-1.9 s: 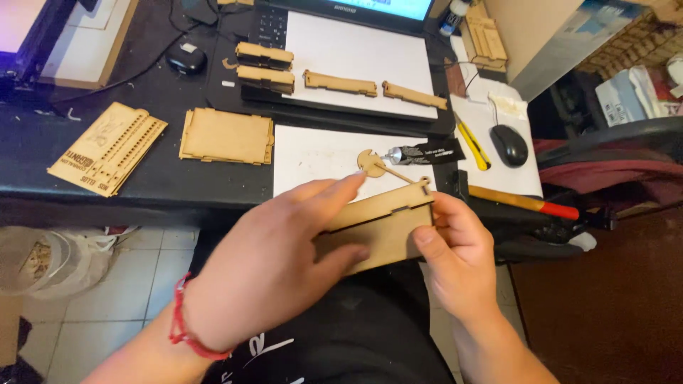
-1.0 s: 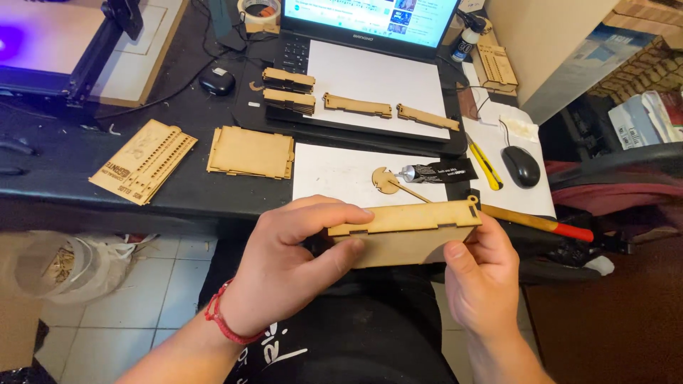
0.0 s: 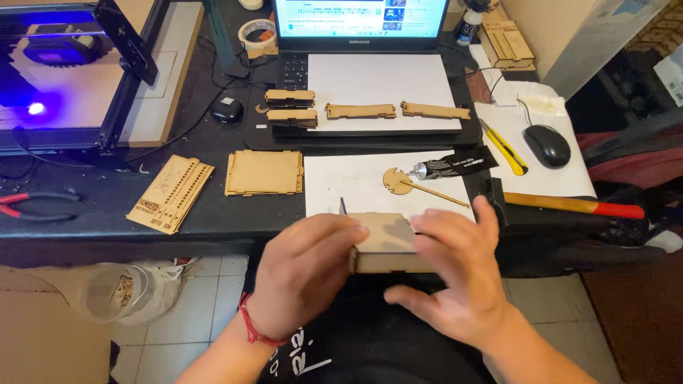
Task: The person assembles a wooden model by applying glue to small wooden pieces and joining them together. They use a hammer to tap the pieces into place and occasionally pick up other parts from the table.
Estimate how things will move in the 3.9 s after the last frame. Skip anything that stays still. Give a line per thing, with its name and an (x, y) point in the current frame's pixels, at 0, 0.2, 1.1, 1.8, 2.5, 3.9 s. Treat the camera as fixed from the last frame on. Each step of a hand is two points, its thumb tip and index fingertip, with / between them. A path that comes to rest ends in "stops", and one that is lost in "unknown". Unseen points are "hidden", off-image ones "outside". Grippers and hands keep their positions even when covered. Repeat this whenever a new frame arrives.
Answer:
partly assembled wooden box: (382, 243) (366, 240) (357, 176) (353, 163) stops
narrow wooden side panel with ring tab: (435, 110) (435, 110) (435, 110) (435, 110) (434, 106) (391, 242)
left hand: (344, 246)/(362, 231) (309, 256)/(336, 221) (306, 211)/(298, 181) (281, 198)/(285, 207) (284, 209)/(292, 218) (394, 238)/(406, 236)
right hand: (391, 292)/(417, 242) (407, 279)/(441, 223) (377, 189)/(375, 182) (381, 195)/(381, 171) (428, 118)/(424, 106) (413, 246)/(415, 232)

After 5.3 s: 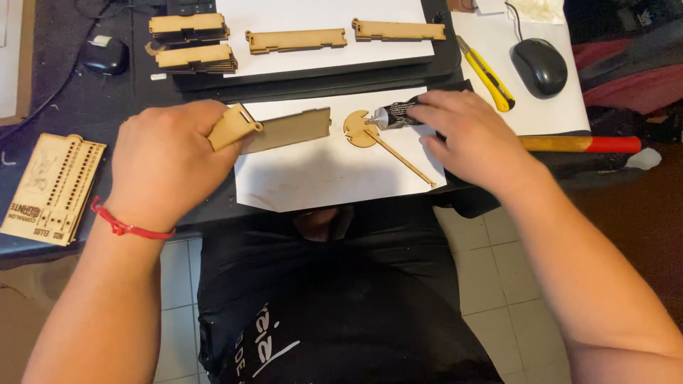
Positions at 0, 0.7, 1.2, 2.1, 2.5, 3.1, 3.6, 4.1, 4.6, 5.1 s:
narrow wooden side panel with ring tab: (222, 132) (318, 194) (338, 176) stops
thin wooden applicator stick: (400, 158) (400, 158) (400, 158) (390, 155) (390, 158) (385, 157) (383, 156) (391, 131) (381, 153) (384, 157)
left hand: (252, 134)/(200, 149) (313, 201)/(326, 161) (332, 184)/(340, 159) (335, 187)/(349, 156) stops
right hand: (428, 138)/(411, 109) (424, 128)/(400, 114) (421, 132)/(401, 118) (397, 165)/(397, 149) (393, 165)/(396, 160) (389, 165)/(391, 158) (388, 163)/(388, 158) (401, 142)/(398, 137) (388, 157)/(388, 154) (420, 129)/(413, 102)

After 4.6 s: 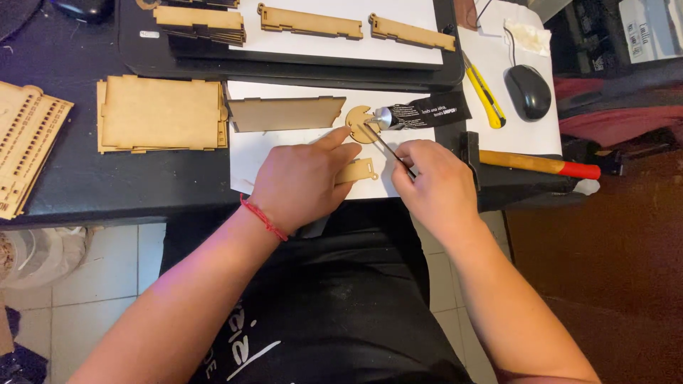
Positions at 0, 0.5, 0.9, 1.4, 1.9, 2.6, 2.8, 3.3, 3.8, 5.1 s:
thin wooden applicator stick: (392, 154) (392, 158) (392, 158) (392, 158) (392, 158) (396, 152) (398, 151) (390, 146) (396, 132) (389, 144)
right hand: (398, 158)/(399, 156) (432, 135)/(427, 108) (438, 143)/(425, 111) (438, 138)/(428, 111) (413, 150)/(411, 134) (402, 159)/(404, 158) (403, 155)/(405, 155) (394, 151)/(396, 150) (401, 140)/(400, 137) (392, 157)/(391, 136)

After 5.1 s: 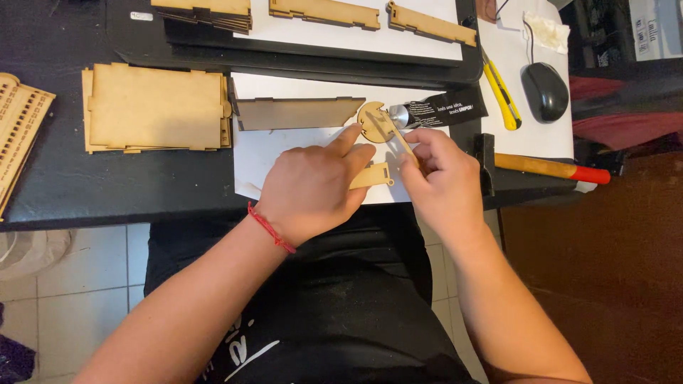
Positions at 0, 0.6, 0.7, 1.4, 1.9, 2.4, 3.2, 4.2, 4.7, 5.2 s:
narrow wooden side panel with ring tab: (361, 177) (361, 177) (361, 177) (350, 183) (297, 229) (265, 248) (269, 253) (325, 284) (353, 304) (340, 268)
thin wooden applicator stick: (406, 147) (412, 135) (410, 141) (431, 126) (428, 136) (434, 126) (462, 123) (416, 231) (412, 262) (423, 246)
left hand: (357, 187)/(366, 155) (358, 190)/(364, 156) (357, 190)/(363, 157) (353, 193)/(337, 178) (304, 243)/(285, 233) (268, 261)/(275, 254) (270, 267)/(279, 262) (327, 293)/(337, 300) (351, 330)/(335, 338) (335, 281)/(341, 285)
right hand: (407, 160)/(407, 137) (420, 152)/(412, 140) (415, 158)/(411, 143) (438, 146)/(435, 135) (442, 142)/(418, 150) (438, 140)/(433, 164) (446, 144)/(445, 136) (392, 247)/(385, 226) (383, 272)/(393, 282) (407, 254)/(395, 243)

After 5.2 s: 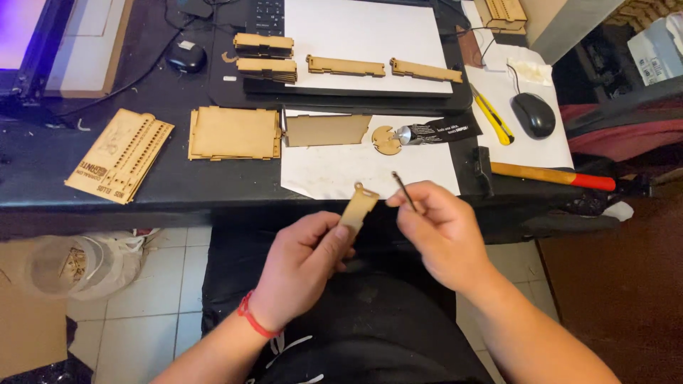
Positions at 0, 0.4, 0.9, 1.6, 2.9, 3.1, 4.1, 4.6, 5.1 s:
thin wooden applicator stick: (410, 202) (411, 209) (397, 203) (399, 192) (396, 207) (402, 205) (414, 193) (388, 215) (392, 222)
left hand: (347, 230)/(353, 239) (330, 229)/(347, 231) (331, 237)/(350, 232) (332, 237)/(353, 233) (331, 236)/(352, 234) (332, 237)/(352, 234) (344, 239)/(358, 233) (346, 231)/(360, 222) (341, 229)/(356, 222)
right hand: (400, 212)/(392, 205) (414, 212)/(406, 209) (399, 204)/(393, 201) (405, 193)/(398, 191) (402, 206)/(395, 204) (409, 203)/(398, 205) (413, 193)/(407, 186) (390, 216)/(383, 212) (398, 224)/(391, 219)

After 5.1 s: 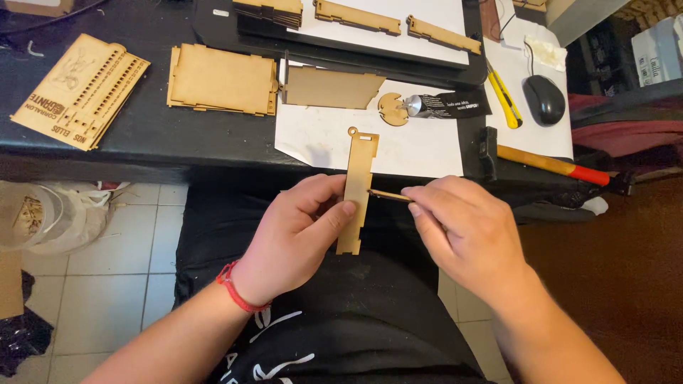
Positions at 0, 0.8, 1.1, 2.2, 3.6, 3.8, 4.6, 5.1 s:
narrow wooden side panel with ring tab: (355, 193) (360, 187) (358, 183) (364, 186) (368, 189) (364, 188) (367, 188) (370, 190)
thin wooden applicator stick: (406, 198) (408, 198) (404, 214) (414, 186) (414, 201) (407, 218) stops
left hand: (349, 202)/(365, 195) (354, 197)/(373, 190) (353, 193)/(370, 188) (357, 198)/(375, 191) (359, 195)/(383, 185) stops
right hand: (412, 201)/(405, 195) (423, 199)/(414, 191) (413, 216)/(409, 208) (431, 186)/(419, 175) (429, 199)/(420, 193) (422, 213)/(411, 211) (431, 220)/(413, 210) (430, 225)/(416, 214)

